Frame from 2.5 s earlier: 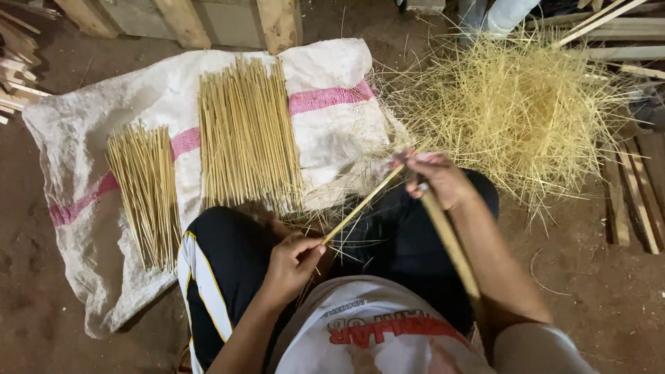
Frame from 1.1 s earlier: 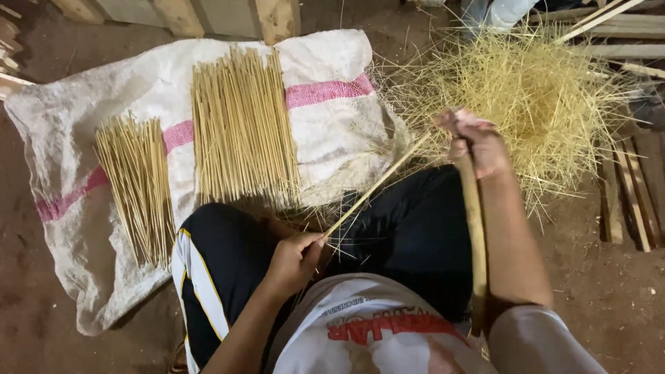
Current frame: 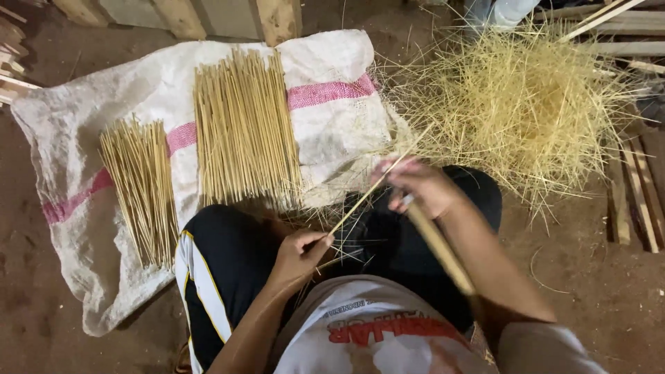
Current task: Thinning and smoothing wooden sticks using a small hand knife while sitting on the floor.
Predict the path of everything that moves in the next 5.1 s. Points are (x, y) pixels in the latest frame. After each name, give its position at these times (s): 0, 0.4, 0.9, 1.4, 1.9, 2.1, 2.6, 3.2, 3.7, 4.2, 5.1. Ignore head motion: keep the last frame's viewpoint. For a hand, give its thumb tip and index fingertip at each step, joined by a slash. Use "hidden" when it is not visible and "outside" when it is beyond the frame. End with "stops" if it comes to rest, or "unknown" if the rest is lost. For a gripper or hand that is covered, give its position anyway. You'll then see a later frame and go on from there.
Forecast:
knife with long wooden handle: (439, 247) (404, 275) (456, 227) (472, 225) (456, 241) (483, 233) (479, 230) (472, 232) (437, 251) (409, 264) (406, 276)
thin bamboo stick: (364, 198) (355, 204) (363, 187) (368, 197) (366, 196) (366, 196) (367, 205) (365, 201) (356, 200) (324, 220) (328, 234)
left hand: (328, 240)/(330, 235) (338, 229)/(338, 224) (327, 238)/(323, 231) (322, 243)/(325, 236) (322, 243)/(325, 236) (323, 243)/(323, 236) (325, 249)/(323, 242) (322, 243)/(321, 238) (319, 236)/(318, 233) (317, 227)/(318, 225) (339, 228)/(338, 227)
right hand: (391, 176)/(385, 164) (349, 220)/(338, 203) (428, 144)/(423, 142) (445, 127)/(443, 123) (411, 160)/(403, 157) (459, 117)/(458, 121) (453, 133)/(450, 128) (436, 139)/(432, 135) (389, 177)/(380, 166) (355, 196)/(349, 188) (348, 213)/(339, 207)

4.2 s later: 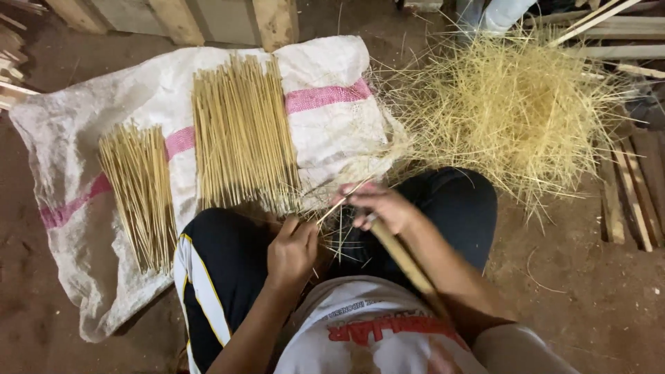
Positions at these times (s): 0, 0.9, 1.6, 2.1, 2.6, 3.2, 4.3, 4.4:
knife with long wooden handle: (405, 262) (402, 273) (440, 241) (429, 247) (439, 243) (426, 254) (436, 238) (435, 238)
thin bamboo stick: (320, 220) (324, 234) (293, 241) (300, 205) (335, 199) (340, 223) (344, 226) (344, 229)
left hand: (313, 228)/(314, 225) (335, 228)/(334, 227) (265, 168)/(283, 165) (284, 213)/(290, 210) (197, 225)/(212, 212) (333, 233)/(336, 230) (337, 241)/(340, 234) (338, 239)/(341, 234)
right hand: (350, 196)/(344, 188) (343, 213)/(334, 207) (410, 159)/(401, 152) (398, 169)/(384, 160) (408, 170)/(418, 168) (375, 180)/(368, 177) (394, 161)/(397, 159) (399, 156)/(393, 147)

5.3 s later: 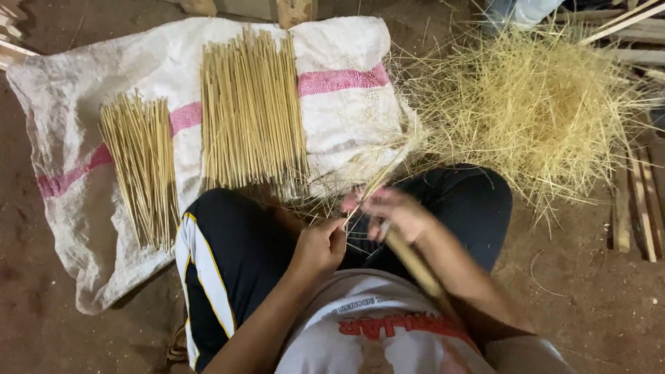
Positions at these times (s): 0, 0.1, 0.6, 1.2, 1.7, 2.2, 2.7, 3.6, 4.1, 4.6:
knife with long wooden handle: (416, 266) (438, 240) (434, 244) (446, 234) (441, 239) (453, 236) (441, 236) (399, 263) (393, 268) (427, 241)
thin bamboo stick: (347, 217) (347, 218) (348, 218) (350, 222) (349, 222) (345, 221) (343, 217) (305, 239) (302, 238) (320, 227)
left hand: (342, 231)/(347, 223) (341, 231)/(347, 223) (342, 231)/(349, 226) (339, 237)/(350, 228) (337, 240)/(350, 230) (327, 242)/(339, 234) (331, 232)/(334, 231) (327, 222)/(322, 222) (325, 220)/(321, 222) (334, 221)/(330, 221)
right hand: (358, 203)/(360, 201) (398, 160)/(399, 158) (389, 167)/(386, 166) (414, 153)/(412, 152) (403, 157)/(404, 154) (424, 147)/(414, 141) (404, 159)/(401, 153) (351, 204)/(350, 202) (344, 212)/(345, 208) (387, 165)/(394, 166)

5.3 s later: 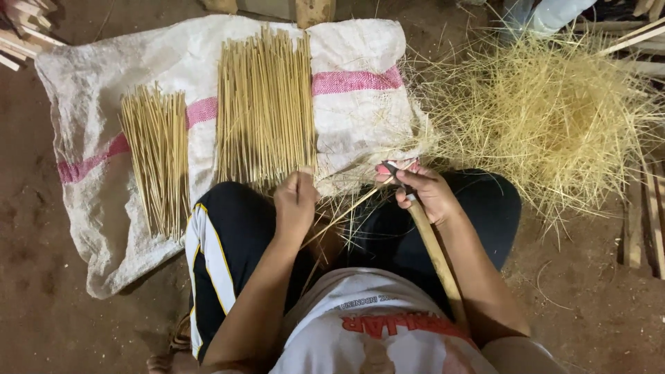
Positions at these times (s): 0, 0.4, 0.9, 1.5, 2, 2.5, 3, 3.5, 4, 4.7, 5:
knife with long wooden handle: (432, 247) (433, 243) (428, 247) (418, 255) (418, 246) (353, 208) (280, 203) (381, 198) (452, 234) (495, 228) (469, 238)
thin bamboo stick: (339, 217) (346, 211) (341, 221) (313, 230) (294, 239) (230, 186) (165, 173) hidden hidden hidden hidden
small bunch of bamboo shavings: (382, 158) (382, 158) (382, 158) (382, 158) (382, 158) (382, 158) (382, 158) (382, 158) (382, 158) (491, 92) hidden
left hand: (305, 175)/(316, 192) (358, 212)/(355, 197) (299, 160)/(319, 168) (339, 214)/(341, 212) (326, 212)/(326, 211) (223, 216)/(222, 211) (177, 196)/(177, 200) (217, 162)/(207, 157) (390, 220)/(361, 169) (487, 108)/(499, 75) (290, 149)/(271, 147)
right hand: (399, 172)/(405, 176) (398, 168)/(406, 172) (391, 174)/(395, 178) (377, 186)/(374, 184) (375, 171)/(382, 172) (275, 131)/(273, 130) (194, 151)/(192, 150) (322, 120)/(319, 120) (437, 158)/(432, 156) (519, 145)/(521, 137) (473, 153)/(471, 148)

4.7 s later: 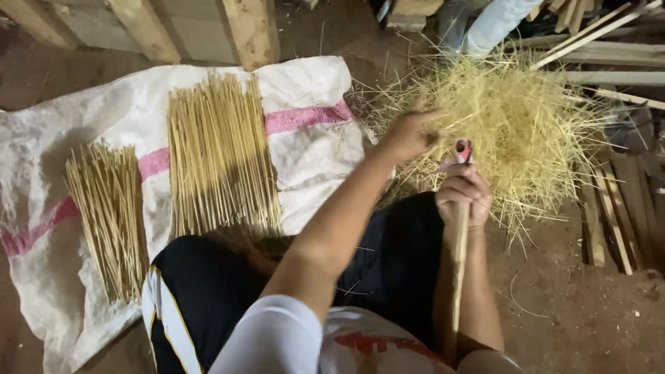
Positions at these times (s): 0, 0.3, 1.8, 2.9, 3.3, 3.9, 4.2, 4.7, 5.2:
knife with long wooden handle: (459, 249) (436, 262) (409, 283) (376, 303) (436, 261) (425, 274) (411, 283) (396, 290) (377, 314)
thin bamboo stick: hidden hidden (266, 183) (333, 223) (340, 214) (337, 220) (332, 234) (326, 240) (325, 245)
left hand: (437, 132)/(443, 102) (259, 186)/(240, 186) (276, 219)/(278, 215) (314, 254)/(314, 249) (302, 267)/(308, 258) (305, 270)/(313, 267) (301, 273)/(311, 272) (303, 276)/(311, 264) (307, 276)/(316, 269)
right hand: (469, 166)/(470, 159) (428, 178)/(425, 174) (369, 199)/(372, 203) (319, 243)/(318, 234) (400, 161)/(388, 155) (378, 181)/(365, 171) (358, 203)/(359, 200) (339, 219)/(342, 216) (318, 259)/(316, 254)

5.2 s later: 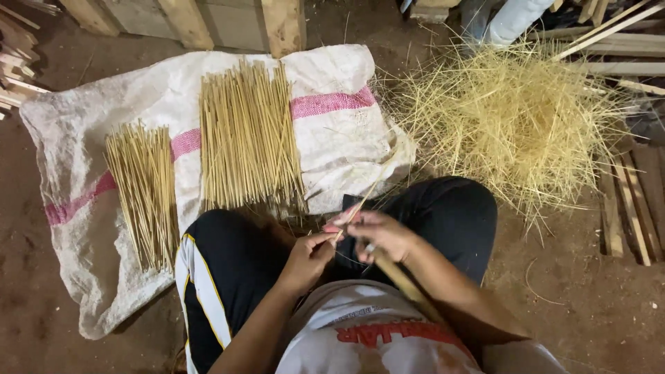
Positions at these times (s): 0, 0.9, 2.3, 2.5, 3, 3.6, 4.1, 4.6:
knife with long wooden handle: (401, 280) (456, 243) (397, 278) (438, 258) (430, 256) (412, 276) (440, 265) (431, 264)
thin bamboo stick: (349, 218) (355, 209) (309, 252) (313, 246) (340, 208) (343, 221) stops
left hand: (332, 246)/(340, 240) (326, 245)/(325, 240) (336, 229)/(336, 229) (335, 236)/(336, 232) (316, 222)/(326, 218) (344, 227)/(342, 224) (340, 236)/(342, 234) (340, 239)/(339, 238)
right hand: (345, 227)/(343, 223) (425, 155)/(429, 155) (348, 223)/(350, 220) (404, 175)/(404, 174) (400, 181)/(403, 183) (362, 205)/(366, 204) (398, 171)/(401, 175) (388, 182)/(394, 182)

